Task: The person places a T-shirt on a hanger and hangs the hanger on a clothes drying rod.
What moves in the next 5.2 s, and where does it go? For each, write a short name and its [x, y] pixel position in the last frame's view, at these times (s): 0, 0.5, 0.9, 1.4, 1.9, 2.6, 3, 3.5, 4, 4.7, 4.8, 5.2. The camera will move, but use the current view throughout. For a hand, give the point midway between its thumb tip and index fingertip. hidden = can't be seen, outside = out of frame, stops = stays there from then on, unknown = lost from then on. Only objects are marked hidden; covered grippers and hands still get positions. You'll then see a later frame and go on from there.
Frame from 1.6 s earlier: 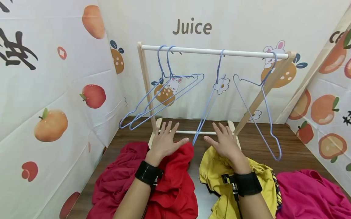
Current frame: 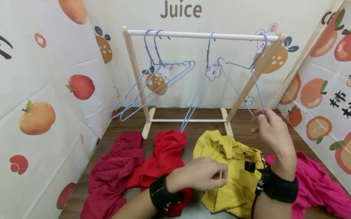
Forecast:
yellow T-shirt: [230, 170] [230, 170] [230, 170] [230, 170] [234, 170] [228, 168] [228, 168] [226, 161] [216, 156] [211, 153] stops
blue wire hanger: [248, 82] [257, 75] [267, 73] [270, 75] [270, 75] [266, 75] [269, 75] [274, 75] [282, 76] [296, 81] [296, 83] [284, 95]
left hand: [225, 183] [233, 167] [241, 156] [238, 154] [227, 152] [209, 143] [208, 136] [204, 125] [198, 117] [195, 112] [195, 111] [190, 108]
right hand: [259, 113] [267, 113] [278, 119] [283, 121] [283, 121] [279, 120] [283, 121] [288, 122] [296, 125] [319, 137] [321, 138] [325, 145]

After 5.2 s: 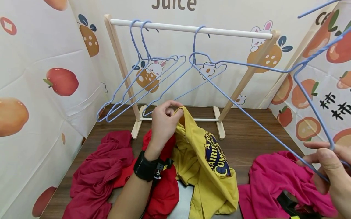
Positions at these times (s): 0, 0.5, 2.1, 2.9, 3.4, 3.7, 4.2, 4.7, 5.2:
blue wire hanger: [280, 96] [256, 116] [228, 127] [215, 130] [215, 130] [213, 130] [212, 128] [213, 124] [217, 123]
left hand: [182, 108] [171, 104] [183, 110] [188, 115] [192, 118] [194, 120] [198, 119] [198, 115] [204, 117]
right hand: [318, 149] [313, 161] [288, 161] [276, 165] [275, 162] [274, 160] [288, 149] [295, 145] [211, 149]

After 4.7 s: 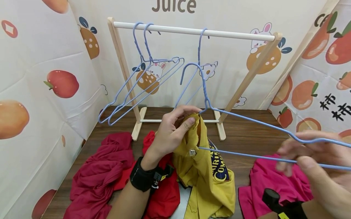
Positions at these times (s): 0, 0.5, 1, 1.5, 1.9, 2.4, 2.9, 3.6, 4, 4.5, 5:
yellow T-shirt: [204, 170] [205, 171] [204, 171] [204, 167] [205, 165] [204, 159] [200, 158] [201, 158] [205, 157] [210, 154] [217, 156]
blue wire hanger: [213, 125] [216, 124] [217, 126] [210, 120] [209, 117] [194, 107] [187, 102] [186, 102] [185, 102] [186, 103] [185, 108]
left hand: [198, 116] [203, 118] [204, 120] [197, 114] [195, 112] [180, 104] [174, 100] [172, 99] [172, 100] [173, 100] [175, 103]
right hand: [295, 146] [210, 150] [201, 155] [215, 152] [224, 142] [223, 142] [220, 148] [232, 146] [249, 145] [263, 142] [261, 138]

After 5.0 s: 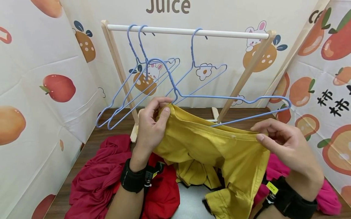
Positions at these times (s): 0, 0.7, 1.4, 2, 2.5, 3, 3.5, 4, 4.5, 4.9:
yellow T-shirt: [214, 155] [220, 155] [222, 155] [219, 155] [217, 157] [212, 155] [207, 155] [207, 154] [207, 156] [208, 158]
blue wire hanger: [181, 108] [179, 113] [178, 114] [176, 114] [183, 123] [189, 125] [188, 122] [186, 120] [189, 121] [189, 121]
left hand: [170, 104] [175, 107] [175, 109] [172, 109] [177, 114] [183, 118] stops
right hand: [257, 136] [270, 141] [282, 146] [279, 145] [273, 141] [273, 132] [251, 130] [247, 132] [242, 140] [246, 141]

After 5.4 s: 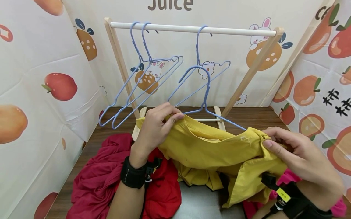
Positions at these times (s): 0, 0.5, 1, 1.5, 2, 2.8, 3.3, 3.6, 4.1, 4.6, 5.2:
yellow T-shirt: [215, 158] [218, 158] [220, 158] [222, 158] [237, 161] hidden hidden hidden [251, 112] [239, 115] [234, 121]
blue wire hanger: [204, 120] [209, 123] [214, 123] [215, 122] [223, 125] hidden hidden hidden [271, 65] [251, 71] [243, 80]
left hand: [183, 117] [187, 119] [186, 120] [184, 118] [185, 116] [169, 106] [169, 105] [171, 105] [176, 107] [180, 107] [184, 110]
right hand: [265, 143] [260, 147] [269, 146] [273, 152] [300, 146] unknown

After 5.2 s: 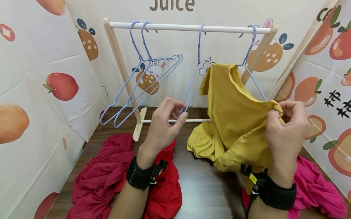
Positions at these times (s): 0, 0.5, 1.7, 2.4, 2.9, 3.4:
blue wire hanger: [195, 81] [204, 83] [212, 80] [219, 76] [223, 71] [245, 80]
left hand: [186, 111] [196, 117] [209, 128] [212, 138] [215, 143] [252, 177]
right hand: [282, 108] [250, 114] [216, 122] [232, 116] [241, 124] [271, 144]

